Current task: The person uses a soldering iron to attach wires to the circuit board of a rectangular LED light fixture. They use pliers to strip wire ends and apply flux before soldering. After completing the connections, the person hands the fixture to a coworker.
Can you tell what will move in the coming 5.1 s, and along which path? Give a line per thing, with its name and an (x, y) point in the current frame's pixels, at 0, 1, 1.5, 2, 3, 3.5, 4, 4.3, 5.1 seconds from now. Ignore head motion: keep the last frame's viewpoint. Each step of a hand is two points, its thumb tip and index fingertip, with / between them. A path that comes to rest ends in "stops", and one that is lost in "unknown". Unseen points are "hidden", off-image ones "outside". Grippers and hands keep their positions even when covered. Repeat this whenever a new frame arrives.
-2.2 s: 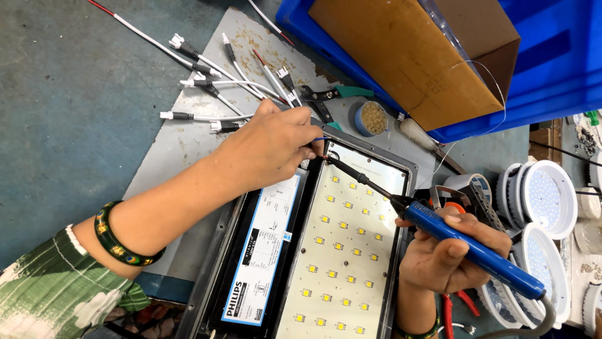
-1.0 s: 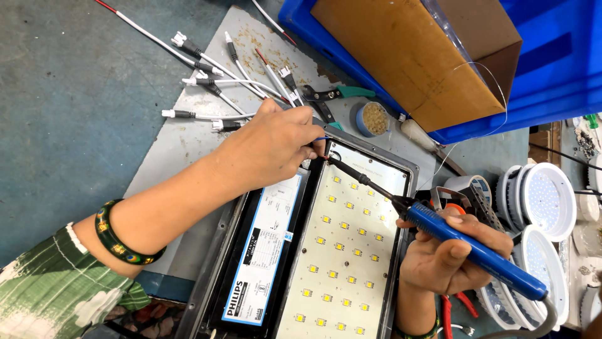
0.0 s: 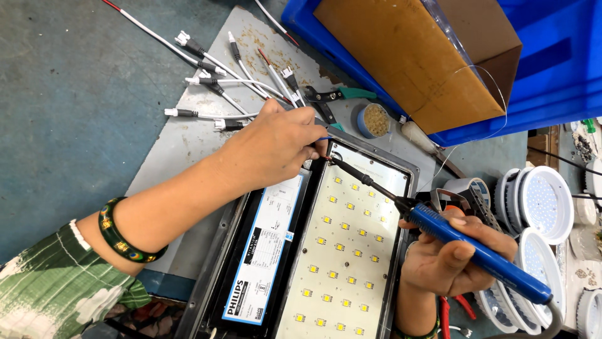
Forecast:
blue soldering iron: (434, 223) (432, 221) (430, 216) (429, 218) (449, 194) (446, 197) (442, 204) (439, 211) (435, 215)
right hand: (469, 245)/(473, 226) (468, 241)/(471, 225) (456, 239)/(472, 217) (474, 239)/(478, 221) (502, 202)/(472, 196) (497, 206)/(468, 198) (491, 214)/(470, 204) (485, 219)/(471, 210) (478, 220)/(468, 218)

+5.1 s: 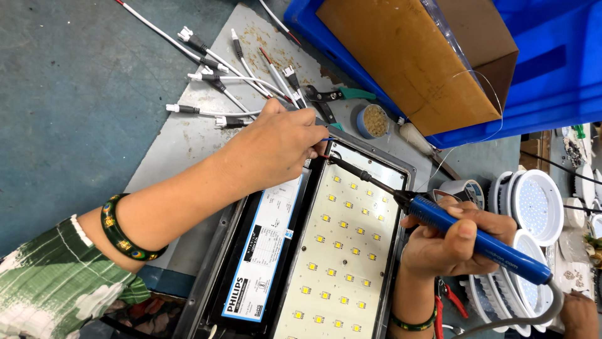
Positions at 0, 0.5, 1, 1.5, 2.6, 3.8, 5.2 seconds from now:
blue soldering iron: (433, 214) (533, 225) (538, 298) (535, 279) (538, 280) (479, 224) (473, 223)
thin silver solder wire: (500, 111) (500, 111) (500, 111) (500, 111) (447, 159) (425, 140) (408, 141)
left hand: (313, 152)/(318, 150) (311, 154)/(318, 153) (312, 151)/(314, 147) (321, 159)/(326, 133) (417, 128)/(421, 131) (389, 137)/(401, 132) (387, 141)/(397, 137)
right hand: (475, 219)/(464, 218) (584, 267)/(550, 247) (578, 334)/(557, 314) (566, 318)/(546, 293) (550, 314)/(543, 297) (519, 256)/(490, 235) (512, 253)/(484, 232)

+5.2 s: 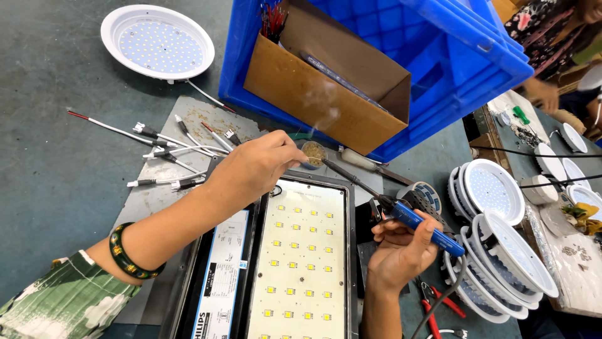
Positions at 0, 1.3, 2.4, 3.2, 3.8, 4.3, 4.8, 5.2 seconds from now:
blue soldering iron: (399, 210) (404, 214) (377, 213) (381, 215) (363, 211) (380, 214) (383, 214) (365, 212)
thin silver solder wire: (312, 158) hidden (269, 151) stops
left hand: (294, 163)/(300, 158) (257, 186)/(254, 178) (263, 199)/(262, 190) (260, 197)/(260, 189) (257, 201)/(257, 189) (257, 198)/(256, 189) stops
right hand: (433, 225)/(413, 215) (442, 228)/(422, 217) (419, 212)/(411, 206) (412, 222)/(411, 204) (392, 219)/(388, 206) (415, 218)/(409, 206) (412, 223)/(419, 203) (392, 213)/(394, 216)

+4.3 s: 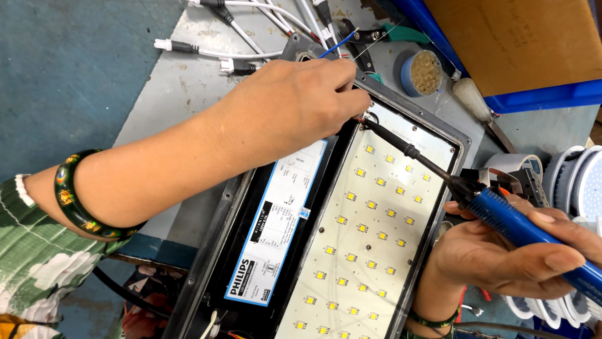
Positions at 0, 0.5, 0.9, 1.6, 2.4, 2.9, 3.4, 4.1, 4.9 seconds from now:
blue soldering iron: (490, 206) (491, 206) (490, 208) (495, 208) (492, 206) (487, 208) (501, 191) (493, 200) (499, 216)
right hand: (568, 251)/(539, 213) (550, 251)/(556, 216) (531, 226)/(565, 253) (535, 217)/(574, 254) (531, 217)/(575, 246) (531, 231)/(566, 252) outside/(584, 204) (586, 232)/(586, 212) (601, 249)/(570, 226)

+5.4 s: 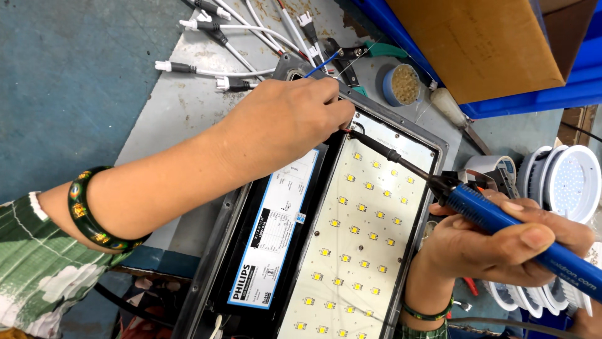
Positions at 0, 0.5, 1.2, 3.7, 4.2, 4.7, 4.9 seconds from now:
blue soldering iron: (472, 205) (470, 204) (468, 204) (500, 239) (505, 233) stops
right hand: (553, 226)/(528, 212) (546, 229)/(527, 216) (546, 227)/(522, 211) (508, 262)/(509, 252) (494, 329)/(470, 284) (442, 336)/(429, 277) outside/(488, 241)

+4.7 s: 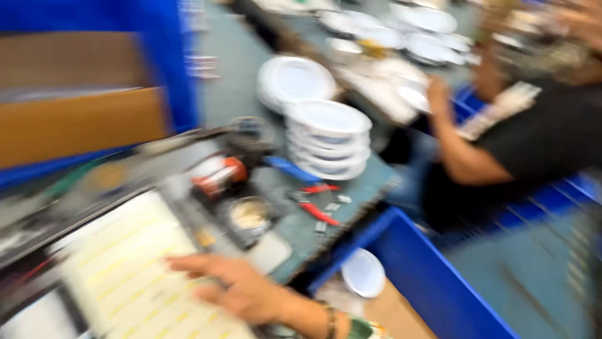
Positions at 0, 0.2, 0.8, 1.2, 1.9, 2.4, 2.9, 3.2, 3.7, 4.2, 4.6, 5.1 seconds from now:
blue soldering iron: (276, 162) (276, 162) (276, 162) (276, 162) (276, 162) (276, 162) (276, 162) (276, 162) (274, 156) (335, 158) (158, 210) (154, 224)
rectangular LED light fixture: (118, 287) (118, 287) (118, 287) (120, 286) (110, 301) (153, 310) (140, 310) (143, 306) stops
red lead wire: hidden (7, 271) (7, 271) (7, 271) (7, 271) (7, 271) (10, 281) (39, 270) (52, 265) (51, 267) (58, 269) (60, 264)
left hand: (8, 236)/(4, 226) outside outside outside outside outside outside (20, 292)/(9, 282) (23, 289)/(20, 282) (24, 288)/(13, 286) (30, 289)/(19, 292) (32, 283)/(22, 285)
right hand: (198, 292)/(177, 267) (151, 244)/(95, 246) (241, 265)/(244, 229) (235, 282)/(228, 254) (236, 302)/(220, 277) (242, 277)/(236, 260) (251, 258)/(242, 247) (278, 207)/(280, 190) (270, 160)/(277, 151) (334, 170)/(331, 169) (143, 218)/(162, 192) (137, 235)/(154, 207)

